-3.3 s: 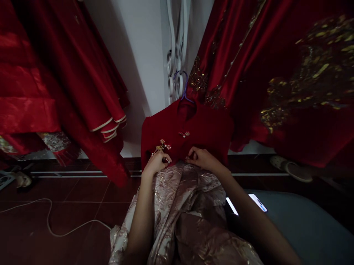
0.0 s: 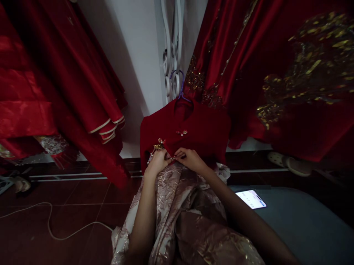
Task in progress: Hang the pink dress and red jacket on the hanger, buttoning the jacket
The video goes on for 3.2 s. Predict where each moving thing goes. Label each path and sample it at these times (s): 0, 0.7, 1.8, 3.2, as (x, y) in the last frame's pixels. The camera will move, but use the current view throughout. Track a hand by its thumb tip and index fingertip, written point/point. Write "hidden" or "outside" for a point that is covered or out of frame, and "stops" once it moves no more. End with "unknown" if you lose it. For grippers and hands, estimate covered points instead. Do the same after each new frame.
left hand: (171, 160)/(170, 158) (172, 160)/(169, 160) (166, 145)/(165, 146) (188, 136)/(192, 136)
right hand: (177, 159)/(174, 156) (176, 159)/(174, 157) (189, 168)/(187, 156) (195, 124)/(194, 118)

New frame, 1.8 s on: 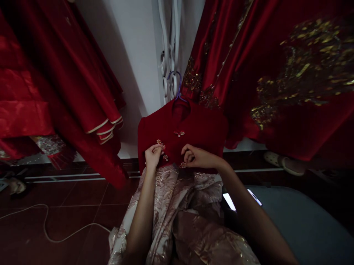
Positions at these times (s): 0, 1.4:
left hand: (163, 145)/(163, 146) (185, 136)/(189, 136)
right hand: (186, 168)/(184, 156) (192, 124)/(190, 119)

